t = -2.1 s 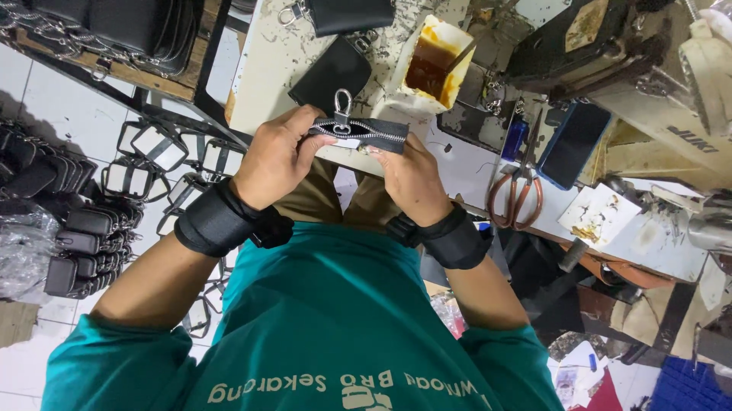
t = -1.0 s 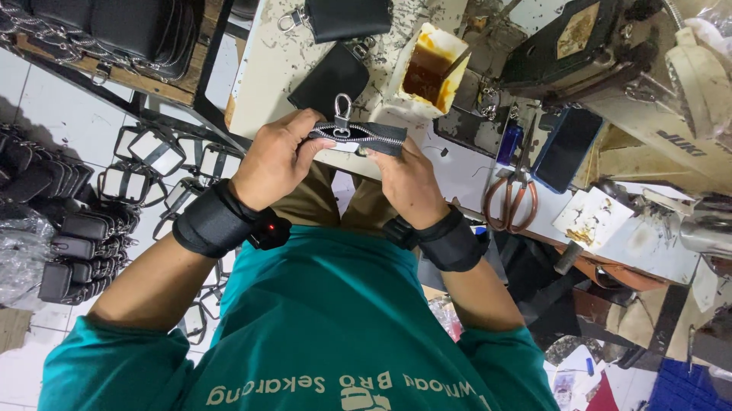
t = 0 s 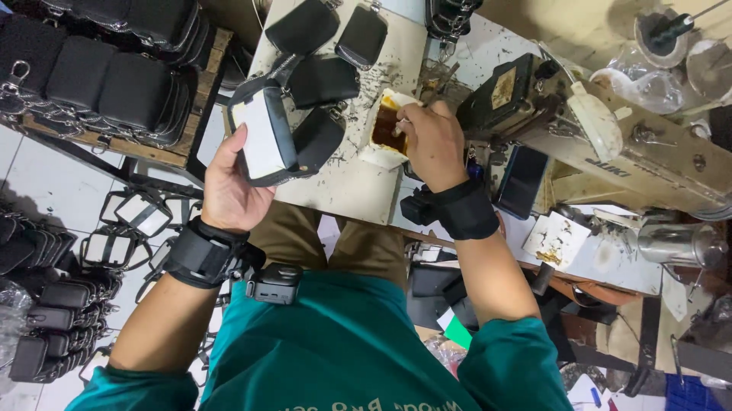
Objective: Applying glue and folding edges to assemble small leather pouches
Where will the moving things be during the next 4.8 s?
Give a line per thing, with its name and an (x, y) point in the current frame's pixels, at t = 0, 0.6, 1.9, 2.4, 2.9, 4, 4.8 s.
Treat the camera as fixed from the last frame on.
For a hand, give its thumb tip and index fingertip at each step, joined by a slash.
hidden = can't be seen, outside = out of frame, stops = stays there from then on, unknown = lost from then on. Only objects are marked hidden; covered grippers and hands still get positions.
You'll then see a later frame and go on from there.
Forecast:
black zip pouch with white lining: (262, 132) (308, 149) (324, 170) (332, 176) (326, 174) (310, 157) (326, 148)
white glue applicator stick: (403, 124) (423, 157) (338, 199) (327, 200) (335, 209) (405, 173) (352, 175)
left hand: (244, 132)/(266, 112) (290, 131)/(310, 125) (313, 151)/(338, 157) (323, 162)/(341, 150) (314, 159)/(335, 160) (287, 141)/(287, 112) (293, 140)/(293, 136)
right hand: (401, 123)/(400, 119) (433, 150)/(437, 146) (361, 199)/(343, 197) (348, 194)/(323, 195) (358, 215)/(338, 213) (424, 177)/(425, 169) (374, 176)/(371, 170)

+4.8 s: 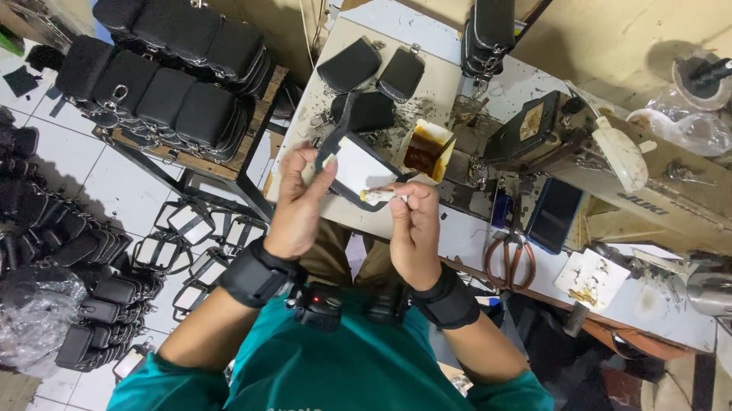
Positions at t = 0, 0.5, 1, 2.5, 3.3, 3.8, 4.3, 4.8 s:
black zip pouch with white lining: (359, 170) (317, 166) (316, 160) (376, 178) (372, 191) (370, 190) (381, 198) (382, 199)
white glue applicator stick: (381, 196) (445, 154) (441, 149) (383, 152) (368, 176) (355, 192) (380, 170) (379, 171)
left hand: (330, 160)/(331, 157) (273, 169)/(272, 169) (272, 174)/(274, 176) (344, 187)/(347, 183) (347, 186)/(351, 183) (346, 180)/(355, 184) (348, 184)/(354, 186) (350, 187)/(355, 190)
right hand: (402, 198)/(400, 193) (459, 156)/(461, 151) (437, 143)/(440, 140) (390, 150)/(389, 146) (375, 175)/(369, 171) (365, 192)/(354, 194) (398, 177)/(382, 175) (398, 171)/(383, 172)

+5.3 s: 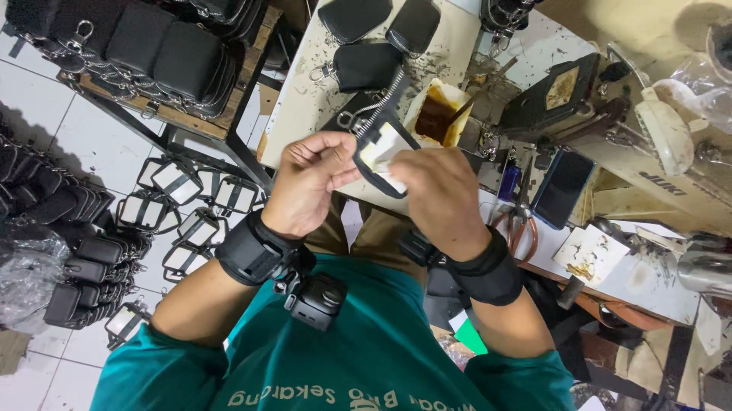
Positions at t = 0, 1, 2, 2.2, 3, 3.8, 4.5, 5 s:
black zip pouch with white lining: (384, 154) (301, 115) (374, 147) (376, 153) (372, 150) (364, 144) (356, 147) (370, 179)
white glue applicator stick: (385, 168) (446, 119) (417, 131) (391, 122) (366, 162) (363, 192) (375, 196) (375, 188)
left hand: (353, 138)/(357, 139) (262, 122)/(262, 123) (340, 142)/(342, 141) (345, 145)/(350, 143) (345, 132)/(353, 134) (343, 120)/(343, 127) (330, 123)/(331, 126) (351, 154)/(357, 157)
right hand: (400, 170)/(388, 166) (457, 117)/(460, 109) (429, 125)/(429, 111) (412, 116)/(408, 107) (379, 157)/(372, 156) (376, 201)/(370, 201) (392, 213)/(387, 214) (377, 203)/(364, 203)

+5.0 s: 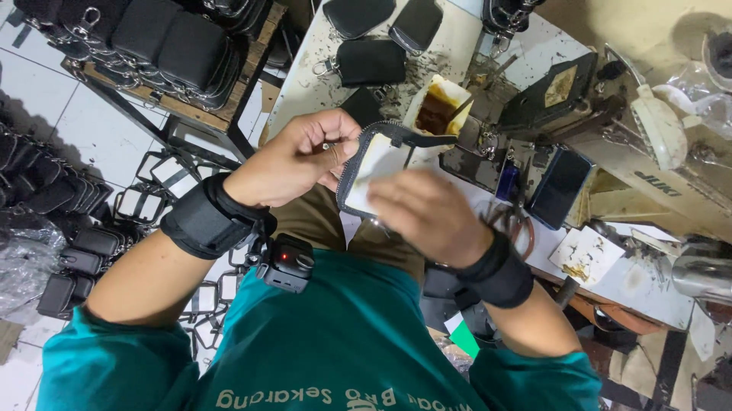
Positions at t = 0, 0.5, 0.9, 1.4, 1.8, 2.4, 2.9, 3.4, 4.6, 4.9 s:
black zip pouch with white lining: (375, 171) (366, 176) (372, 187) (372, 177) (367, 179) (176, 173) (159, 269) (197, 265) (218, 302) (227, 304)
white glue applicator stick: (380, 179) (381, 170) (381, 162) (361, 192) (398, 163) (415, 182) (390, 189) (397, 197) (407, 201) (402, 203)
left hand: (357, 146)/(363, 149) (350, 147)/(356, 149) (359, 156)/(365, 161) (357, 157)/(362, 162) (345, 151)/(353, 152) (138, 162)/(138, 161) (128, 280)/(132, 269) (173, 265)/(177, 260) (197, 303)/(204, 290) (210, 299)/(216, 293)
right hand: (382, 194)/(370, 193) (391, 198)/(379, 192) (392, 177)/(374, 174) (362, 207)/(350, 195) (413, 188)/(398, 180) (434, 186)/(445, 183) (405, 189)/(417, 183) (412, 192)/(420, 193) (422, 196)/(425, 197) (416, 200)/(418, 198)

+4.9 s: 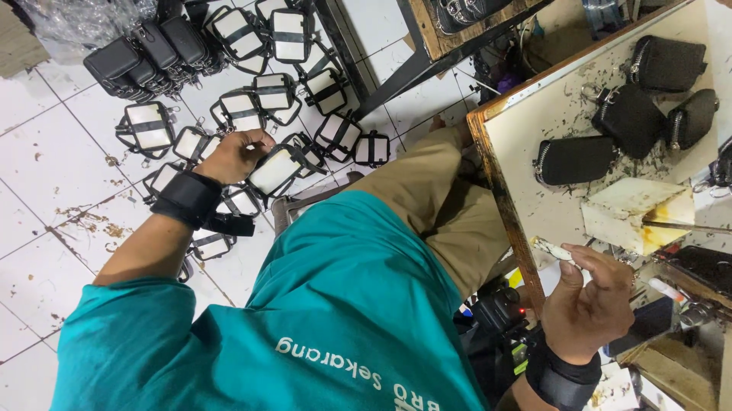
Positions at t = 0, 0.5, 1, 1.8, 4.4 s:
black zip pouch with white lining: (276, 170) (279, 103) (295, 43) (299, 42) hidden
left hand: (264, 153)/(274, 153) (249, 78)/(251, 64) (261, 45)/(260, 35) (281, 71)/(281, 63) (298, 169)/(293, 177)
right hand: (576, 262)/(574, 260) (579, 266)/(577, 263) (584, 267)/(589, 270) (585, 262)/(592, 258) (572, 270)/(563, 265)

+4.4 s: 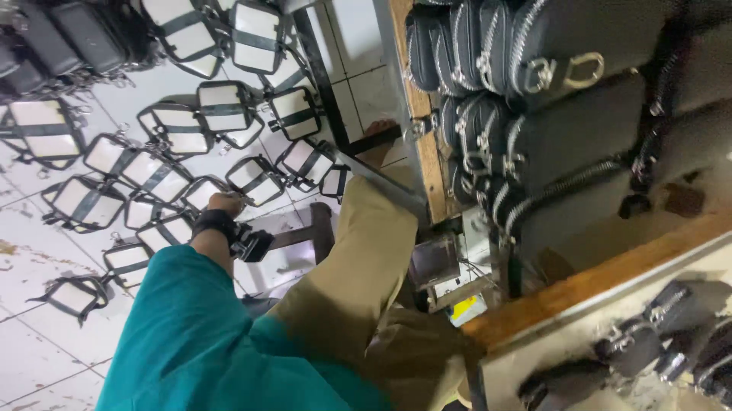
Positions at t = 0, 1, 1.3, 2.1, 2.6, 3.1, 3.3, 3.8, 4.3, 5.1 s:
white glue applicator stick: hidden (587, 406) outside outside outside outside outside outside outside outside
black zipped leather pouch: outside outside (553, 208) outside outside outside outside outside outside outside
left hand: (242, 188)/(238, 195) (526, 357)/(515, 304) (504, 238)/(517, 173) outside outside outside outside outside outside outside
right hand: outside/(539, 390) outside outside outside outside outside outside outside outside outside

